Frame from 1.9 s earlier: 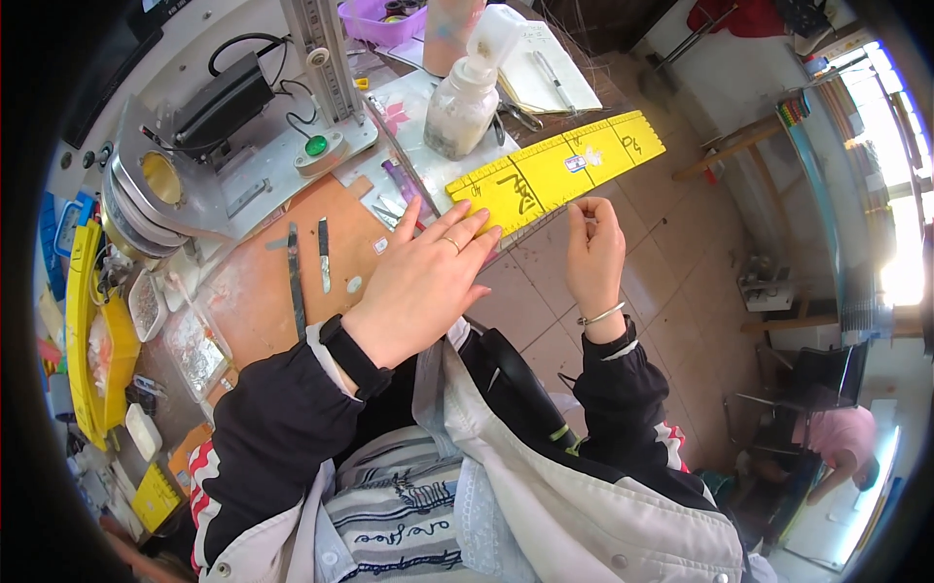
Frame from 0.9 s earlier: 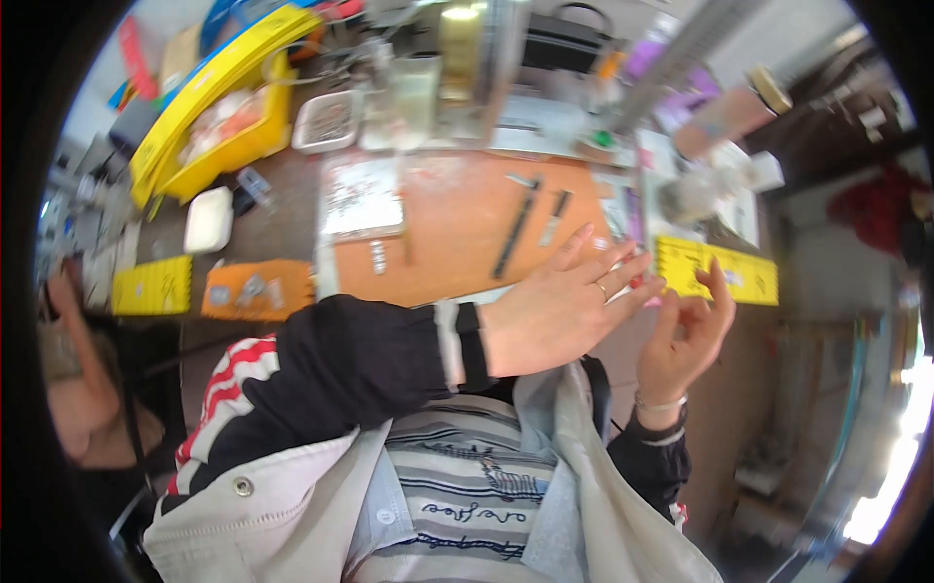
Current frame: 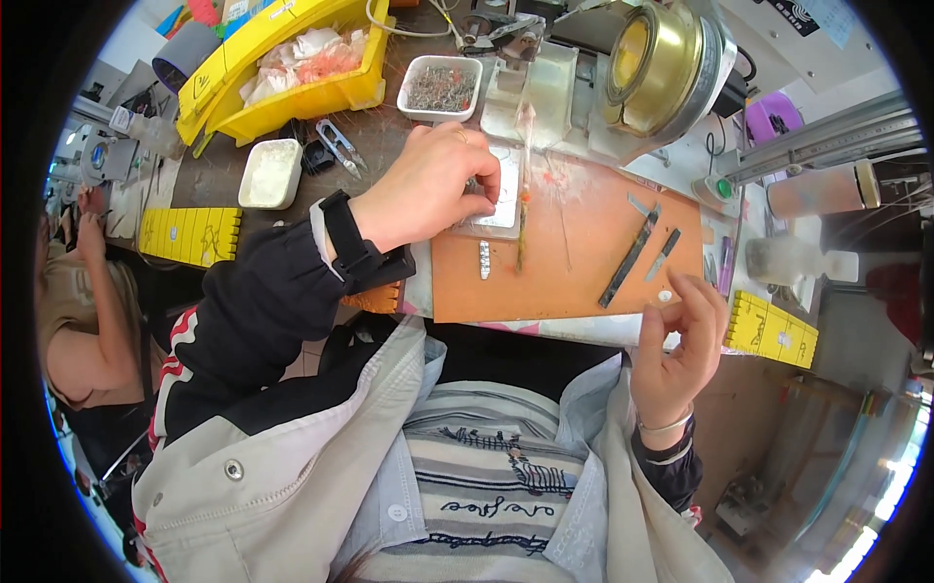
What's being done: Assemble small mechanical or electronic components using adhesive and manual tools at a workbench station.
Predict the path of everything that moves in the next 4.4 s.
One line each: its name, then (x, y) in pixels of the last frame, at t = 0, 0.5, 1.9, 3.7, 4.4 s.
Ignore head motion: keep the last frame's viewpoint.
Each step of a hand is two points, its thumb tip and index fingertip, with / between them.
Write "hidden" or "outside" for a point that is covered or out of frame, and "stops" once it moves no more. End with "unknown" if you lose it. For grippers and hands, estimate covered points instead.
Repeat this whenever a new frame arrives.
small metal fish hook: hidden (506, 201) (429, 70) (561, 26) (562, 38)
left hand: (480, 208)/(484, 196) (483, 208)/(475, 190) (413, 76)/(423, 48) (539, 27)/(535, 14) (538, 30)/(542, 12)
right hand: (652, 307)/(673, 273) (526, 216)/(524, 193) (509, 192)/(503, 155) (560, 114)/(559, 117) (567, 46)/(562, 54)

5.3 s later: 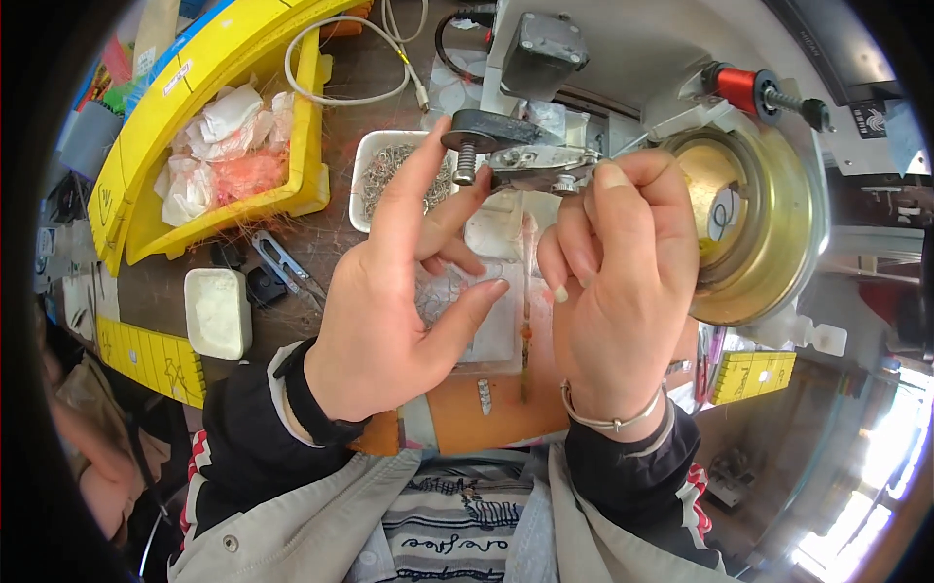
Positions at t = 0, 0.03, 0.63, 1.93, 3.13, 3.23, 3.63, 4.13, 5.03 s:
thin clear fishing line: hidden hidden hidden (874, 290) (692, 399) (685, 388) (701, 252) (683, 225) (647, 179)
left hand: (468, 290)/(426, 132) (469, 294)/(431, 139) (485, 244)/(468, 179) (546, 478)/(587, 460) (678, 408)/(685, 397) (664, 394)/(679, 385) (446, 220)/(452, 182) (611, 200)/(645, 137) (482, 150)/(472, 135)
right hand: (608, 160)/(605, 171) (608, 159)/(606, 170) (595, 250)/(576, 207) (843, 252)/(843, 244) (659, 431)/(721, 382) (666, 400)/(698, 369) (788, 280)/(792, 272) (680, 197)/(680, 186) (726, 226)/(726, 216)

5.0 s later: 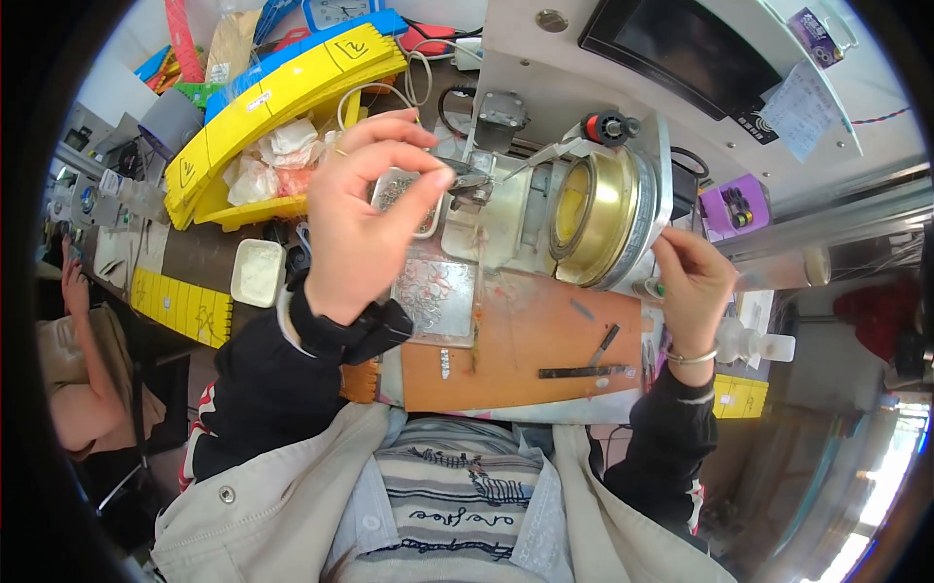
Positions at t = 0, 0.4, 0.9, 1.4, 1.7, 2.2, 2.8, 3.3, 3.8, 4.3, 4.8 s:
thin clear fishing line: (555, 201) (543, 200) (540, 211) (634, 303) (729, 279) (723, 271) hidden hidden hidden hidden hidden
left hand: (440, 179)/(436, 172) (415, 165)/(413, 163) (421, 180)/(424, 174) (419, 213)/(453, 153) (421, 213)/(460, 159) (422, 211)/(453, 156) (441, 212)/(474, 146) (425, 156)/(445, 104) (505, 170)/(527, 166) (471, 278)/(476, 259) (496, 171)/(519, 156)
right hand: (645, 243)/(646, 235) (667, 252)/(671, 245) (657, 256)/(662, 246) (645, 314)/(643, 305) (733, 291)/(736, 285) (726, 278)/(728, 275) (700, 351)/(736, 327) (495, 200)/(508, 180) (524, 178)/(510, 175) (520, 217)/(483, 218) (516, 177)/(504, 179)

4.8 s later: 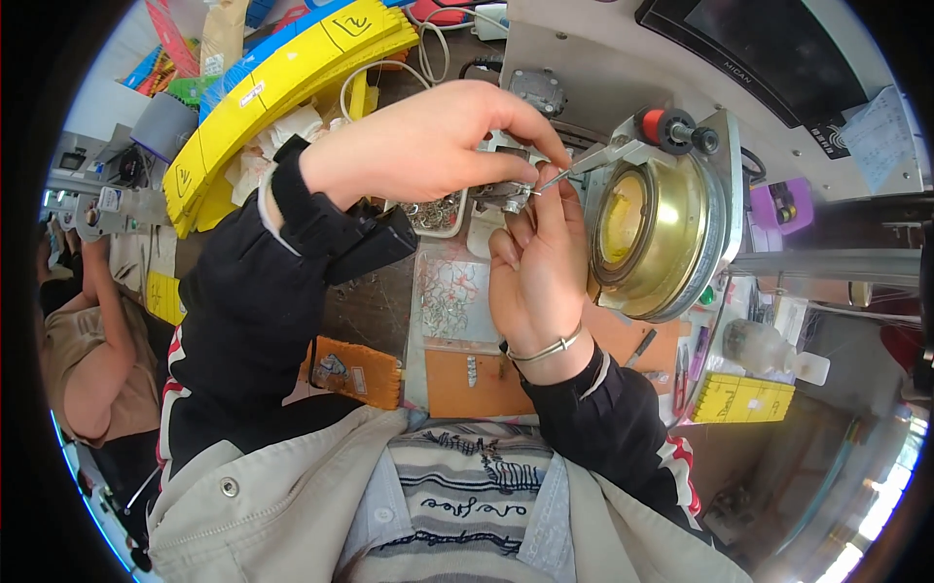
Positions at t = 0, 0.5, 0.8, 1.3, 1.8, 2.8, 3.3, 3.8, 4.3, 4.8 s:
long thin glue swab: (507, 314) (507, 314) (507, 314) (507, 314) (562, 321) (597, 295) (536, 309) (512, 316) stops
left hand: (528, 168)/(555, 149) (491, 239)/(492, 237) (503, 258)/(536, 243) (505, 268)/(522, 271) (509, 245)/(523, 252) (503, 248)/(514, 249) (504, 245)/(518, 251) (474, 229)/(494, 237) (478, 222)/(492, 225) (503, 237)/(516, 242)
right hand: (552, 171)/(537, 172) (557, 229)/(524, 227) (553, 261)/(536, 268) (548, 339)/(530, 303) (547, 333)/(546, 302) (604, 356)/(598, 317) (548, 342)/(538, 293) (692, 327)/(702, 291) (706, 320)/(706, 279) (620, 382)/(669, 357)

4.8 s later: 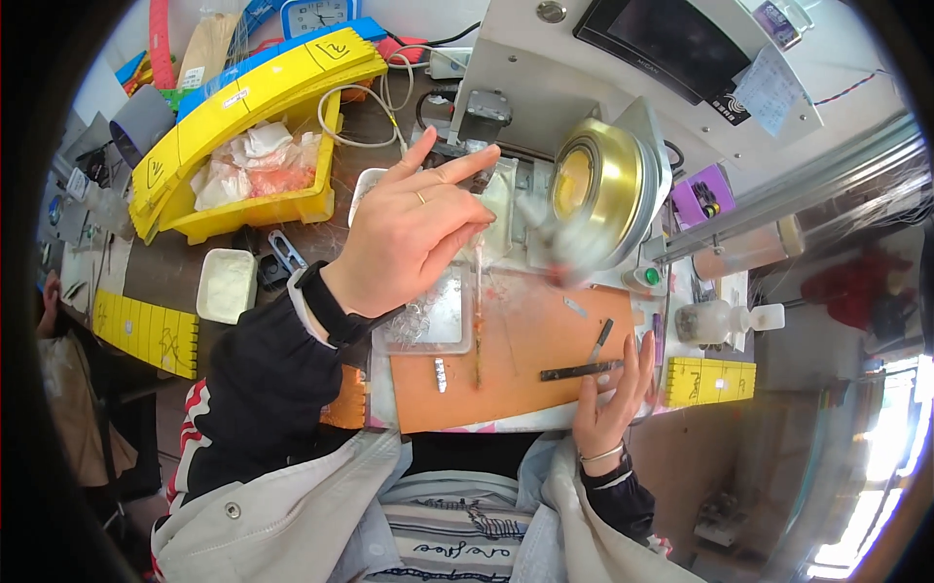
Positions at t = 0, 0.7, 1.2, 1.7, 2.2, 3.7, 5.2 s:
left hand: (467, 220)/(481, 219) (469, 240)/(479, 236) (469, 242)/(479, 242) (469, 244)/(477, 242) (467, 232)/(477, 233) (463, 218)/(477, 221) (469, 217)/(471, 222)
right hand: (586, 378)/(629, 337) (586, 380)/(615, 342) (583, 384)/(610, 347) (583, 385)/(608, 350) (591, 390)/(606, 360) outside (559, 509)/(517, 520)

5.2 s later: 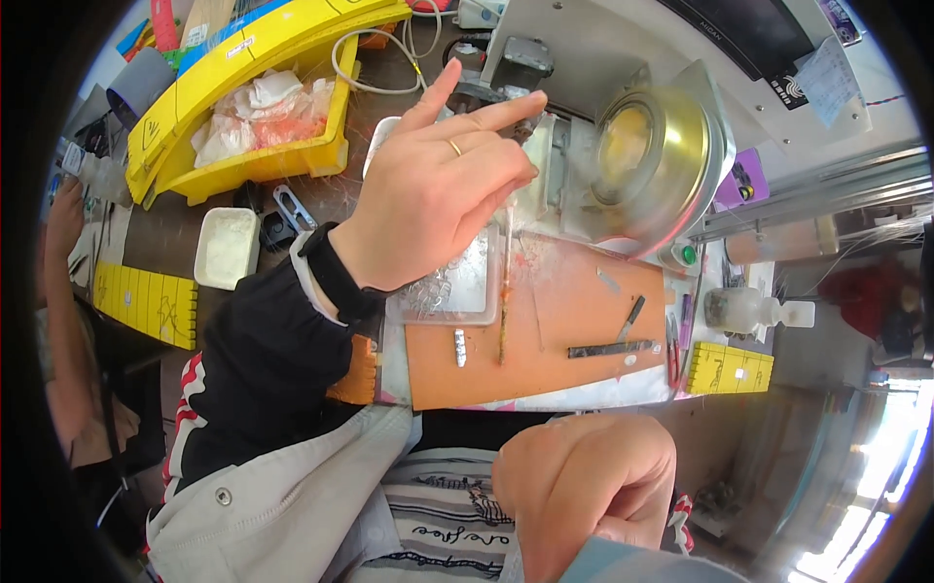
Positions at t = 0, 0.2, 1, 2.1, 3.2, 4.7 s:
right hand: (605, 530)/(556, 538) (618, 530)/(573, 542) outside outside (619, 395)/(617, 370) (629, 363)/(632, 319)

